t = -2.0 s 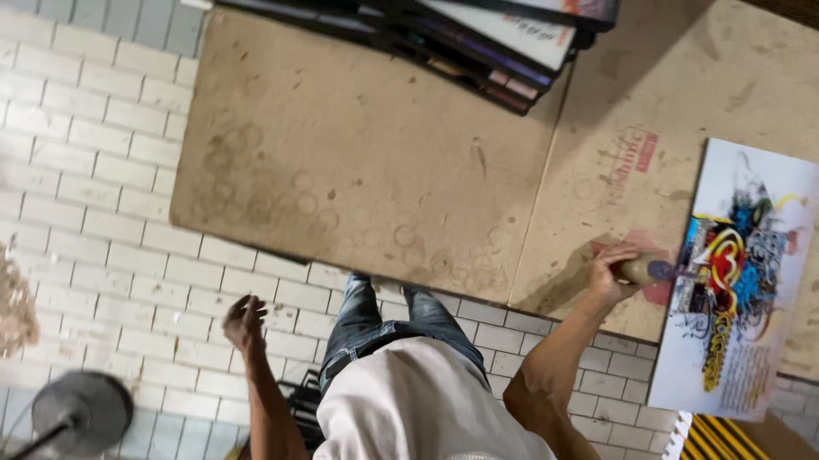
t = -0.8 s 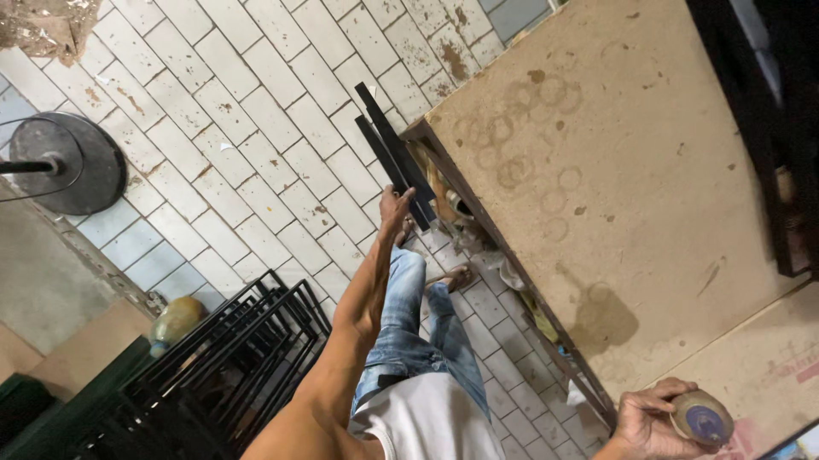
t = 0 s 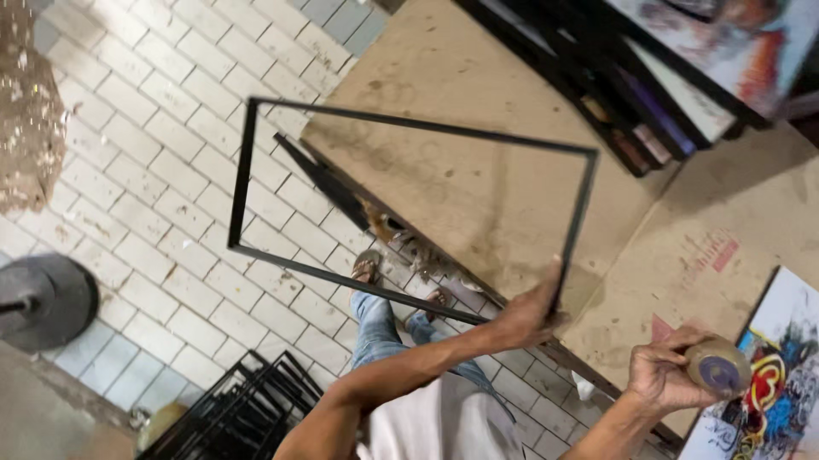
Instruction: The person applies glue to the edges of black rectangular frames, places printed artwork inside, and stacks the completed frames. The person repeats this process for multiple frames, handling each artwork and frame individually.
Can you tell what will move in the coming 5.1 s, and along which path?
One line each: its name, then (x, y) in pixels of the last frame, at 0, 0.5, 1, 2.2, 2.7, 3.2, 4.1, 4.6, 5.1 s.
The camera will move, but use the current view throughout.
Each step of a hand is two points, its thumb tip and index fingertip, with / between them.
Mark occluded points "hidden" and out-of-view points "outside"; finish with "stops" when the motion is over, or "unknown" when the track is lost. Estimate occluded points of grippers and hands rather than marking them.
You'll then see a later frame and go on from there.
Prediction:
glue bottle with purple nozzle: (717, 367) (706, 394) (511, 185) (476, 94) (482, 73) (620, 193) (649, 286) (590, 387) (550, 268)
black rectangular frame: (409, 211) (500, 205) stops
left hand: (560, 318)/(555, 257) (484, 285)/(504, 264) (394, 184)/(358, 153) (393, 213)/(365, 183) (393, 209)/(363, 184) (380, 201)/(342, 166) (364, 201)/(333, 179) (362, 201)/(325, 167) (381, 192)/(350, 166)
right hand: (732, 392)/(705, 348) (721, 421)/(702, 381) (515, 196)/(518, 190) (472, 114)/(483, 102) (467, 91)/(500, 60) (591, 202)/(630, 192) (622, 285)/(649, 270) (558, 403)/(584, 377) (528, 294)/(541, 263)

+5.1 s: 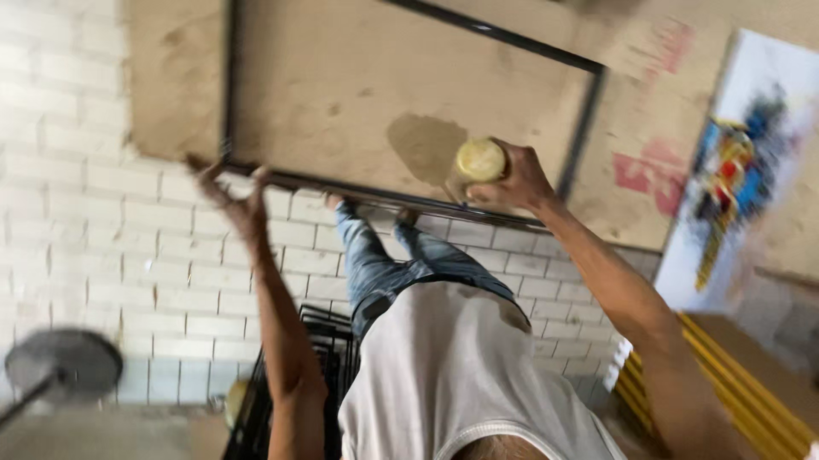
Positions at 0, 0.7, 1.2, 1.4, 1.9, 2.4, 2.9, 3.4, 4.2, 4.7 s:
glue bottle with purple nozzle: (477, 166) (348, 127) (605, 202) (646, 196) (656, 191) stops
colorful calligraphy print with red heart: (740, 172) (740, 172) (740, 172) (740, 172) (740, 172) (707, 189) (683, 179) (685, 209) (691, 330) (536, 177)
left hand: (265, 154)/(210, 144) (296, 170)/(219, 141) (275, 167)/(194, 135) (267, 166)/(170, 149) (443, 203)/(448, 196) (616, 306)/(631, 305) (595, 299)/(615, 297) (602, 327)/(613, 326) (671, 254)/(670, 231) (304, 212)/(297, 207)
right hand: (470, 193)/(472, 151) (349, 146)/(354, 111) (603, 199)/(594, 201) (650, 195)/(624, 175) (627, 240)/(615, 231) (728, 327)/(749, 316) (697, 308)/(707, 311) (699, 330)/(698, 321) (657, 419)/(664, 405) (686, 296)/(705, 280)

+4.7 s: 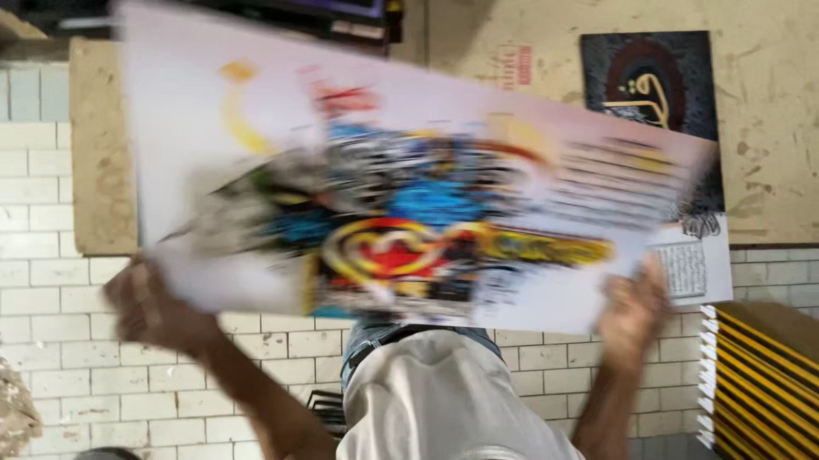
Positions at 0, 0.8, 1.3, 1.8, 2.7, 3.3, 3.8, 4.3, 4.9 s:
black rectangular frame: (307, 171) (307, 171) (310, 165) (310, 167) (319, 169) (313, 168) (311, 183) (330, 181) (310, 176)
colorful calligraphy print with red heart: (403, 198) (323, 165) (324, 164) (315, 168) (322, 170) (318, 171) (318, 184) (335, 181) (316, 177)
left hand: (154, 261)/(150, 258) (160, 199)/(145, 196) (164, 203)/(141, 195) (163, 232)/(158, 231) (177, 208)/(138, 196) (190, 168)/(138, 150) (308, 263)/(282, 208) (196, 210)/(147, 202) (112, 234)/(113, 233)
right hand: (619, 281)/(637, 259) (461, 177)/(465, 157) (455, 185)/(460, 166) (457, 237)/(463, 227) (466, 147)/(486, 120) (430, 93)/(434, 73) (323, 133)/(321, 98) (435, 173)/(464, 158) (467, 177)/(476, 171)

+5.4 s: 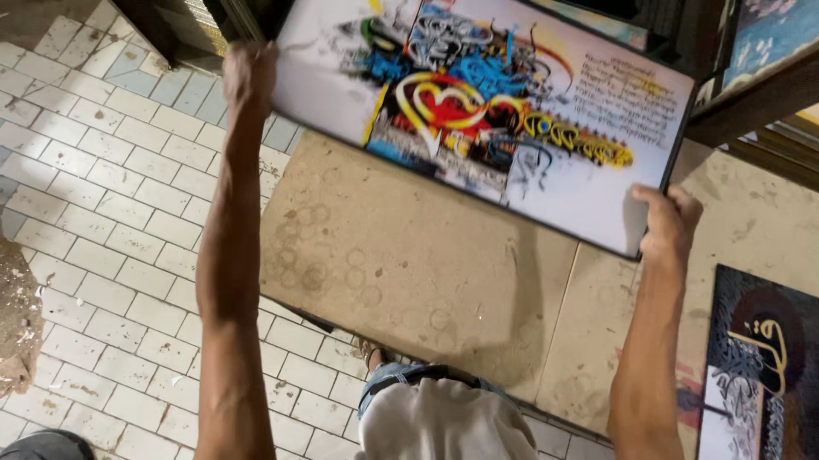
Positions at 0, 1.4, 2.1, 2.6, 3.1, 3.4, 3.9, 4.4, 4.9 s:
glue bottle with purple nozzle: (685, 401) (685, 401) (663, 395) (616, 361) (600, 376) (592, 370) (656, 388) (700, 416) (702, 377)
black rectangular frame: (473, 102) (462, 100) (553, 135) stops
black rectangular frame: hidden hidden hidden (273, 301) (269, 310) (257, 331) (348, 330) (444, 336) (444, 336)
black rectangular frame: hidden hidden hidden hidden (266, 299) (266, 299) (266, 299) (266, 299) (250, 334)
colorful calligraphy print with red heart: (473, 102) (462, 101) (558, 132) stops
right hand: (640, 194)/(642, 189) (593, 237)/(598, 238) (686, 395)/(673, 364) (648, 370)/(608, 330) (626, 379)/(599, 354) (622, 375)/(585, 346) (680, 408)/(643, 362) (726, 432)/(692, 389) (742, 383)/(702, 333)

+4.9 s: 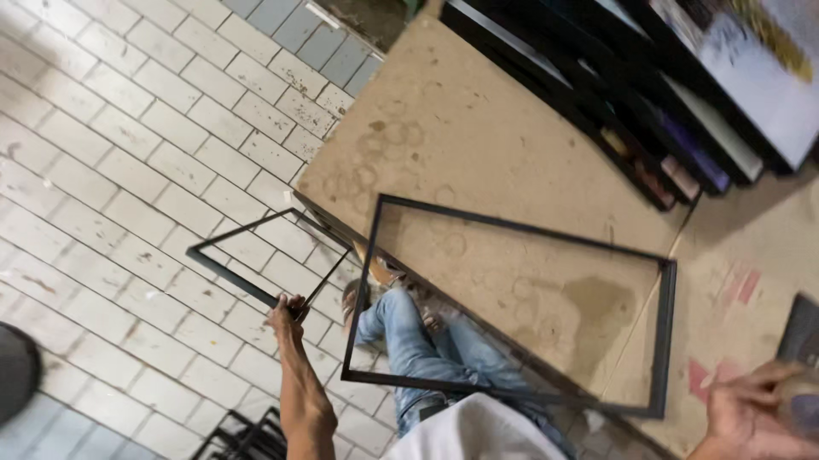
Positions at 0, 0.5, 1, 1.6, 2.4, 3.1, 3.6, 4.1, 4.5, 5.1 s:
glue bottle with purple nozzle: (796, 406) (772, 388) (758, 417) (725, 369) (460, 207) (442, 210) (450, 199) (517, 92) (514, 155) (715, 312)
black rectangular frame: (512, 309) (512, 309) (512, 309) (519, 254) (506, 240) stops
black rectangular frame: (271, 262) (314, 244) (291, 214) stops
left hand: (279, 271)/(283, 273) (348, 247)/(337, 243) (331, 251)/(319, 246) (343, 260)/(332, 235) (412, 255)/(344, 218) (415, 264)/(348, 227) (414, 268)/(350, 233) (413, 270)/(349, 229) (405, 270)/(343, 231) (384, 263)/(318, 218)
right hand: outside/(799, 361) (802, 414)/(754, 361) (780, 452)/(747, 401) (746, 399)/(705, 355) (459, 227)/(462, 197) (436, 236)/(449, 198) (437, 222)/(456, 184) (498, 103)/(515, 86) (494, 158)/(520, 131) (682, 304)/(723, 298)

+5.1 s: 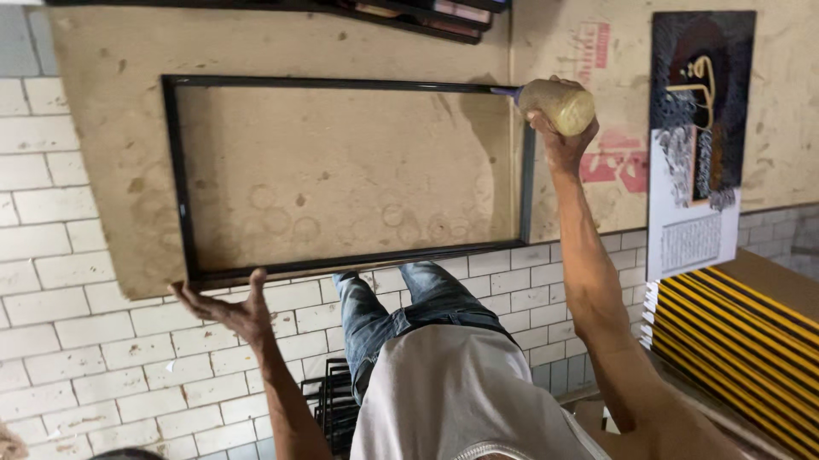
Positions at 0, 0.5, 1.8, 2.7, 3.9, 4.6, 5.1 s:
glue bottle with purple nozzle: (554, 105) (540, 125) (176, 219) (578, 182) (577, 149) stops
dark and white print with gold calligraphy: (697, 143) (697, 143) (697, 143) (697, 143) (663, 150) (656, 152) (659, 166)
left hand: (263, 266)/(172, 279) (257, 266)/(170, 282) (278, 256)/(181, 267) (298, 255)/(218, 251) (607, 284)/(619, 280) (611, 275)/(629, 272) (642, 329)/(648, 310)
right hand: (530, 110)/(561, 80) (521, 124)/(542, 94) (162, 253)/(152, 198) (595, 166)/(579, 160) (711, 263)/(717, 251) (708, 257)/(712, 259) (689, 279)/(686, 276)

